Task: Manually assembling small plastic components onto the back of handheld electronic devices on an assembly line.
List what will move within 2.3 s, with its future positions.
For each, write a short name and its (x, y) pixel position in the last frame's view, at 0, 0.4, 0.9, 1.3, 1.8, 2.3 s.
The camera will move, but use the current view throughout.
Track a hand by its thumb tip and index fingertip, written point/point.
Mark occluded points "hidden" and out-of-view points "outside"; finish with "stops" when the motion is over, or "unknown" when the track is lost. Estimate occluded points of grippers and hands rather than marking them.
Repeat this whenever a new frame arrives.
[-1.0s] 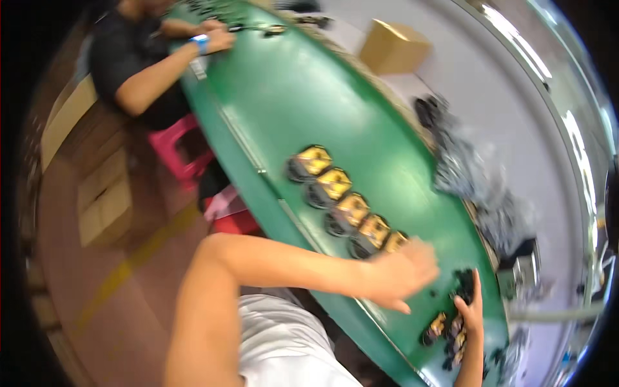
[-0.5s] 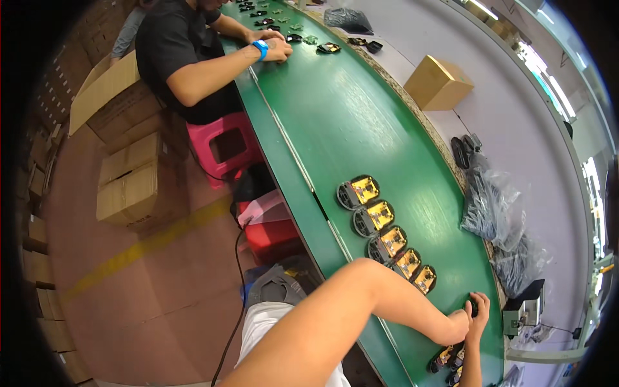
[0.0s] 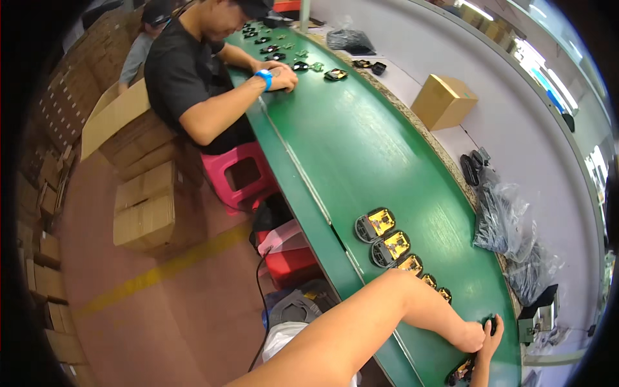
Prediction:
bunch of small black plastic parts: (490, 326) (484, 299) (467, 291) (469, 296) (472, 304) (472, 304)
left hand: (469, 347)/(468, 343) (467, 302)/(475, 310) (462, 278)/(469, 267) (464, 312)/(471, 303) (452, 212)/(464, 207) (344, 114)/(362, 117)
right hand: (489, 325)/(497, 317) (483, 293)/(484, 287) (467, 287)/(479, 274) (462, 312)/(468, 308) (471, 331)/(475, 327) (464, 334)/(471, 338)

